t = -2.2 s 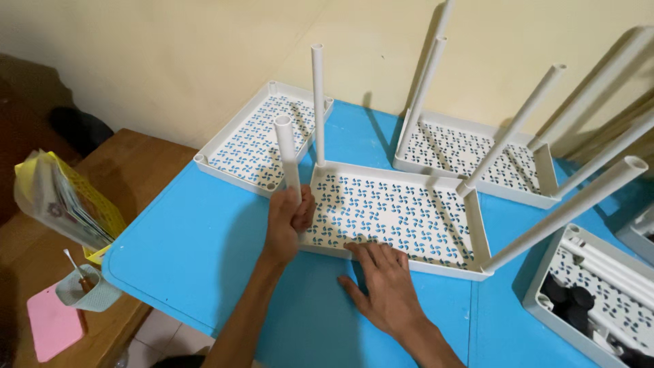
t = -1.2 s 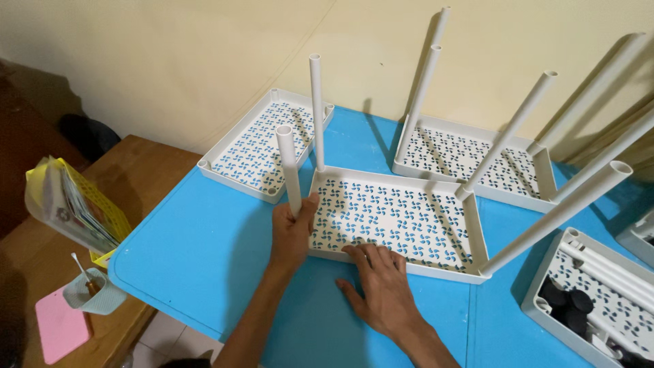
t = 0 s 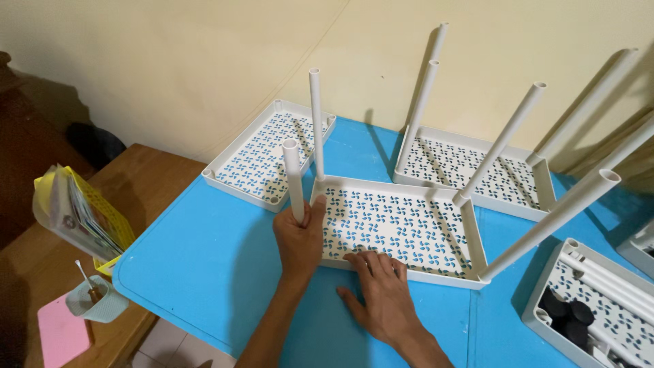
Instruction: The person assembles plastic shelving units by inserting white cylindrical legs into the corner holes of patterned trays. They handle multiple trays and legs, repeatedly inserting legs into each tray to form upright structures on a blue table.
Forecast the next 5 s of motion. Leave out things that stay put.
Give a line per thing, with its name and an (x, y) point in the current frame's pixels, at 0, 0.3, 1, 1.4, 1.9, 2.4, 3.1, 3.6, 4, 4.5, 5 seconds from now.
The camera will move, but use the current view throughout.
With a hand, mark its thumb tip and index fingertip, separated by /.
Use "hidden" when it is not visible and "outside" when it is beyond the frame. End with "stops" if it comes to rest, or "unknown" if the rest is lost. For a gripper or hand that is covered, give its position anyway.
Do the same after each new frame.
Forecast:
left hand: (320, 197)/(310, 231) (322, 205)/(309, 235) (324, 214)/(316, 212) (316, 199)/(318, 229) (316, 207)/(311, 236) (315, 212)/(314, 217) (316, 206)/(299, 234) (321, 219)/(310, 211) (309, 203)/(315, 233) (317, 206)/(305, 236) (314, 220)/(310, 217)

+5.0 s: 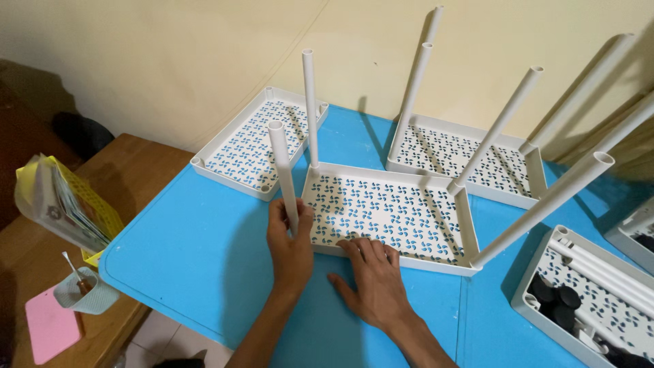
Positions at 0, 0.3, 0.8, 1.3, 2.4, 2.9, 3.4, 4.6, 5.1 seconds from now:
left hand: (308, 209)/(304, 206) (310, 192)/(309, 222) (314, 199)/(298, 225) (312, 207)/(305, 199) (309, 195)/(306, 220) (318, 192)/(308, 213) (318, 194)/(306, 220) (308, 187)/(309, 221) (312, 190)/(307, 214)

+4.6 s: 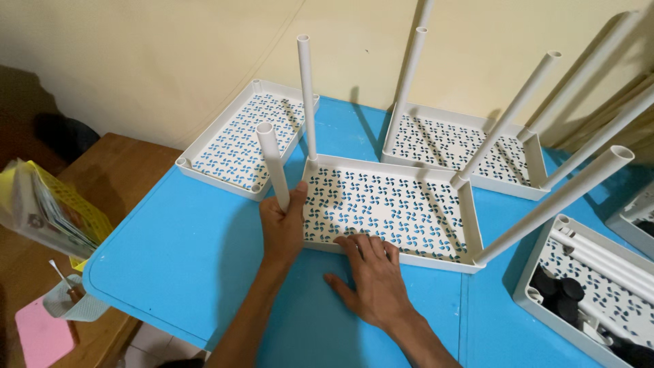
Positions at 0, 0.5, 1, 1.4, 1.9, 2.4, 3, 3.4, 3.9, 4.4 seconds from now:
white cylindrical leg: (278, 178) (280, 169) (279, 172) (279, 171) (283, 170) (284, 175) (287, 168) (285, 171) stops
left hand: (302, 184)/(304, 219) (306, 186)/(301, 211) (299, 175)/(302, 208) (302, 176)/(299, 211) (303, 187)/(306, 198) (297, 176)/(301, 205) (307, 184)/(291, 210) (305, 187)/(301, 207) (263, 180)/(262, 169) (264, 199)/(264, 185)
right hand: (329, 278)/(341, 240) (328, 276)/(341, 238) (329, 276)/(342, 238) (329, 277)/(342, 238) (330, 276)/(341, 236) (330, 276)/(341, 236) (331, 277)/(342, 237) (333, 275)/(343, 236) (363, 256)/(379, 232) (376, 252)/(382, 244)

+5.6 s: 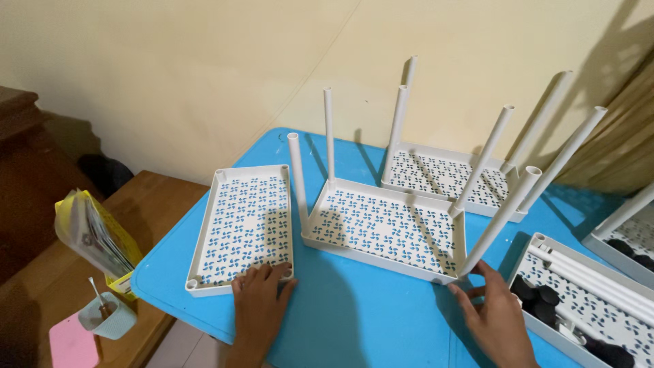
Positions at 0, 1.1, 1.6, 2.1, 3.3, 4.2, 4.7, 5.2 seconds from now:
white patterned tray with legs: (383, 229) (346, 196) (331, 181) (334, 178) (334, 178) (333, 180) (309, 181) (303, 181)
white patterned tray: (245, 227) (243, 237) (241, 242) (259, 249) (335, 292) (390, 303) (395, 302) (397, 303)
white cylindrical leg: (300, 188) (333, 199) (307, 178) (315, 175) (315, 175) (312, 177) (251, 164) (229, 145)
left hand: (294, 283)/(287, 265) (298, 294)/(288, 278) (298, 300)/(288, 283) (322, 306)/(310, 288) (311, 277)/(298, 261) (324, 215)/(314, 212) (267, 206)/(257, 206) (317, 230)/(289, 216)
right hand: (453, 289)/(478, 267) (325, 242)/(336, 243) (300, 221)/(309, 215) (302, 238)/(312, 217) (386, 259)/(375, 251) (440, 264)/(430, 252) (441, 266)/(436, 261) (442, 267)/(438, 257)

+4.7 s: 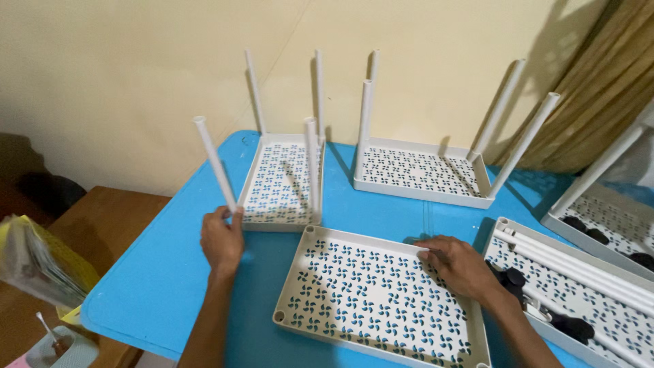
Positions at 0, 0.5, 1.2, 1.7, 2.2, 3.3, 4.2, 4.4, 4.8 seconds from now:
white patterned tray with legs: (283, 181) (276, 182) (263, 171) stops
white patterned tray: (379, 295) (381, 297) (378, 296) (370, 296) (362, 276) (366, 255) (366, 255) (366, 255) (358, 258)
white cylindrical leg: (219, 169) (200, 156) stops
white cylindrical leg: hidden hidden hidden hidden hidden (578, 258) (436, 203) (495, 203) (485, 214)
left hand: (240, 211)/(230, 212) (294, 232)/(264, 220) (253, 210)/(225, 205) (299, 248)/(287, 245) (297, 236)/(292, 235) (452, 254)/(436, 240) (377, 209)/(391, 214) (438, 258)/(422, 241) (441, 310)/(430, 257)
right hand: (421, 256)/(416, 251) (422, 256)/(417, 247) (419, 253)/(418, 247) (423, 247)/(432, 234) (472, 242)/(477, 230) (528, 240)/(531, 230) (455, 251)/(449, 250) (472, 239)/(470, 231) (471, 244)/(467, 240)

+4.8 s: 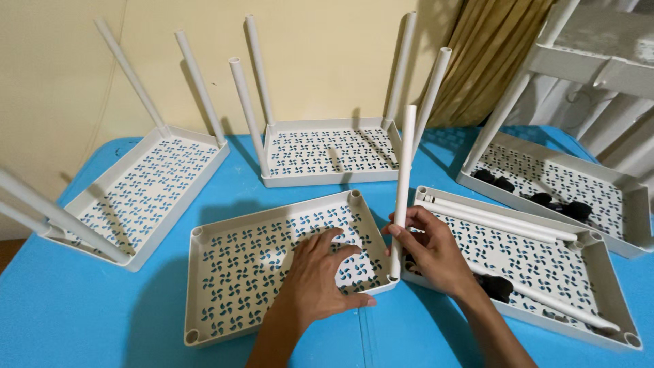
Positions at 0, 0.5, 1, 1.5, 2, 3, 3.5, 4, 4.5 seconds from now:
white cylindrical leg: (403, 194) (408, 190) (409, 193) (422, 202) (410, 203) (443, 210) (422, 205) (421, 196) (423, 192)
left hand: (373, 309)/(357, 250) (369, 299)/(348, 248) (370, 295)/(348, 250) (369, 296)/(347, 252) (367, 297)/(346, 252) (368, 291)/(346, 246) (368, 292)/(347, 247) (366, 286)/(344, 243) (367, 286)/(343, 243)
right hand: (394, 230)/(390, 225) (389, 245)/(395, 230) (389, 248)/(391, 232) (394, 252)/(387, 239) (387, 257)/(385, 243) (399, 217)/(410, 245) (386, 226)/(406, 246) (384, 209)/(388, 238) (388, 228)/(407, 241)

